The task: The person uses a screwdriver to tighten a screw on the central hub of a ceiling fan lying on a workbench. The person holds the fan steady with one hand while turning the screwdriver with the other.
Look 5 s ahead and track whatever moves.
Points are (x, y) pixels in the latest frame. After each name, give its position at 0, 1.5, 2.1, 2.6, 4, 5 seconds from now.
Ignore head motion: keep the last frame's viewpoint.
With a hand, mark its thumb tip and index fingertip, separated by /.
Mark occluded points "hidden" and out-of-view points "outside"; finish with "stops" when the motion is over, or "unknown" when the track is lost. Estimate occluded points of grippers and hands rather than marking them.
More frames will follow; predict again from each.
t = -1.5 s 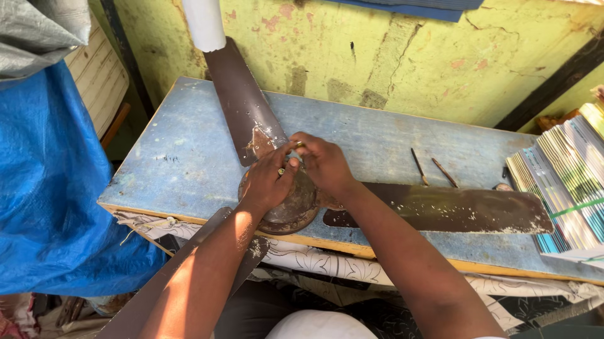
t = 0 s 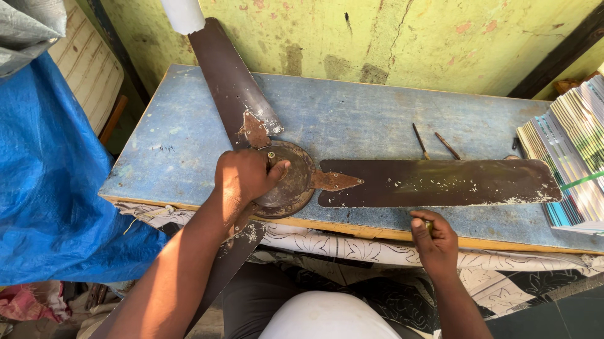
brown three-blade ceiling fan: (278, 180) (301, 163) stops
small yellow-handled screwdriver: (428, 227) hidden (362, 173) (326, 153) (321, 145) hidden
small white plastic connector: hidden (399, 188) (332, 175) (304, 156) (300, 155) (299, 150)
left hand: (287, 164)/(261, 178) (303, 140)/(283, 158) (298, 179)/(294, 153) (304, 165)/(295, 149) (314, 170)/(295, 146) (301, 160)/(290, 149)
right hand: (416, 222)/(411, 215) (405, 195)/(408, 188) (341, 173)/(341, 158) (310, 156)/(314, 145) (310, 146)/(308, 141) (388, 212)/(389, 209)

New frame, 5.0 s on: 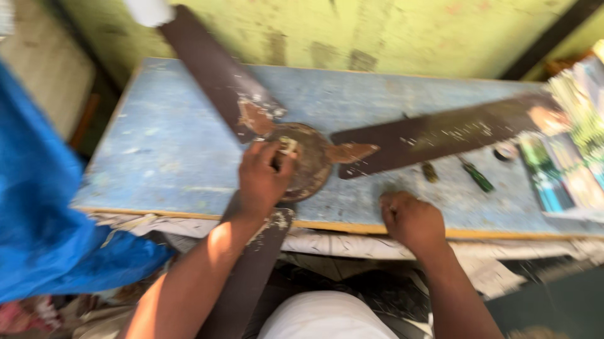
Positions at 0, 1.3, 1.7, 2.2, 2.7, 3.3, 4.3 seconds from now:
brown three-blade ceiling fan: (293, 162) (292, 168) (291, 164) (300, 171) (307, 180) (311, 186) (361, 194)
small white plastic connector: (289, 147) (291, 154) (288, 159) (300, 165) (307, 174) (313, 181) (370, 183)
left hand: (291, 157)/(279, 146) (291, 163)/(281, 148) (289, 165)/(279, 151) (297, 176)/(291, 157) (304, 185)/(300, 165) (309, 190)/(308, 170) (371, 193)/(366, 173)
right hand: (384, 205)/(385, 202) (363, 208)/(364, 204) (358, 160)/(360, 155) (364, 164)/(367, 159) (375, 190)/(381, 186) (377, 212)/(382, 206) (446, 203)/(451, 200)

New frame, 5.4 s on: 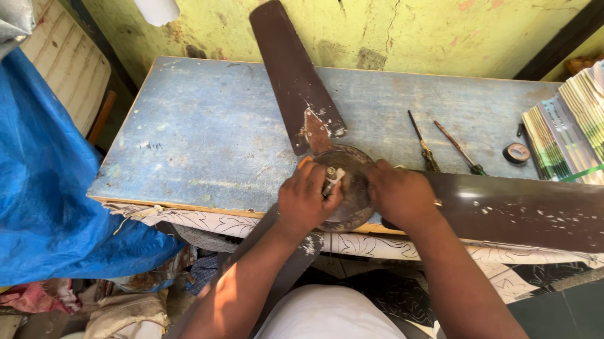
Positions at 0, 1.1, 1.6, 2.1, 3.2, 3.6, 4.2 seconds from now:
brown three-blade ceiling fan: (340, 187) (305, 180) stops
left hand: (334, 181)/(323, 170) (312, 159)/(306, 157) (308, 162)/(306, 161) (304, 164)/(311, 148) (305, 164)/(318, 153) (307, 164)/(307, 155) (311, 159)/(294, 160)
right hand: (374, 186)/(368, 171) (330, 163)/(326, 152) (327, 160)/(321, 152) (385, 193)/(377, 183) (386, 212)/(382, 205) stops

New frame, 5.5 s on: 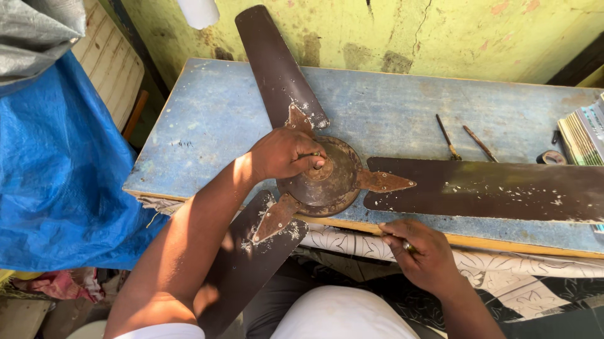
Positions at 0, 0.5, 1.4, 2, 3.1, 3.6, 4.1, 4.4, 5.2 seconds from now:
small yellow-handled screwdriver: (408, 246) (380, 208) (368, 195) (355, 194) (346, 172) (339, 171) (333, 178) stops
small white plastic connector: hidden hidden (305, 176) (311, 178) (321, 169) stops
left hand: (321, 163)/(322, 155) (324, 160)/(323, 151) (294, 179)/(308, 167) (313, 194)/(314, 166) (322, 186)/(315, 145) (317, 182)/(315, 148) (314, 183)/(309, 144) (312, 184)/(307, 140) (314, 182)/(310, 160)
right hand: (386, 238)/(383, 223) (359, 205)/(360, 198) (349, 192)/(348, 186) (339, 191)/(335, 183) (331, 175)/(341, 152) (326, 175)/(335, 151) (323, 178)/(332, 156) (325, 178)/(332, 158) (327, 181)/(328, 153)

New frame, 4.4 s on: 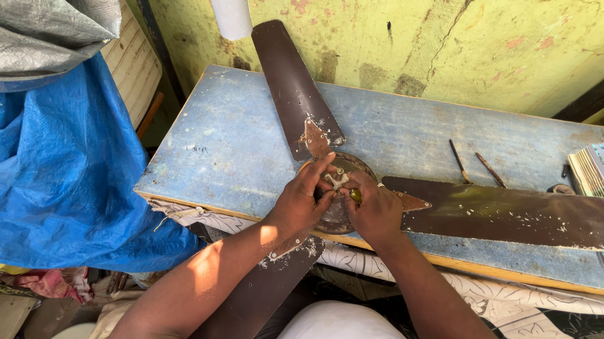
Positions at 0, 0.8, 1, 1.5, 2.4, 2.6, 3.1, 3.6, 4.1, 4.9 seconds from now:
left hand: (331, 197)/(332, 154) (333, 195)/(331, 174) (334, 196)/(331, 173) (334, 198)/(330, 172) (332, 192)/(331, 169) (333, 192)/(332, 170) (337, 194)/(334, 172) (336, 197)/(332, 171) (332, 191)/(331, 167) (331, 184)/(332, 163)
right hand: (344, 192)/(355, 173) (346, 195)/(351, 168) (346, 197)/(350, 170) (343, 190)/(357, 163) (343, 187)/(348, 176) (343, 188)/(347, 184) (346, 192)/(348, 186) (345, 192)/(347, 184) stops

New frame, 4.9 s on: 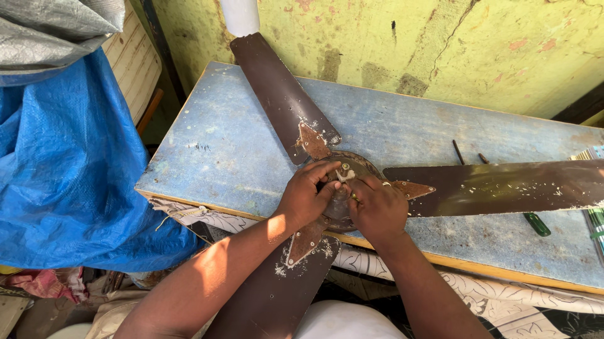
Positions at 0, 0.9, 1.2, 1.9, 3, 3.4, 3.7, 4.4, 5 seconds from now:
small yellow-handled screwdriver: (353, 195) (357, 191) (358, 193) (359, 194) (365, 189) (421, 190) (394, 275) hidden hidden
right hand: (350, 193)/(351, 186) (352, 190)/(355, 182) (351, 189)/(356, 181) (349, 188)/(356, 182) (346, 187)/(357, 179) (406, 184)/(400, 182) (388, 205)/(387, 208) (370, 293)/(371, 285) (362, 271)/(359, 258)

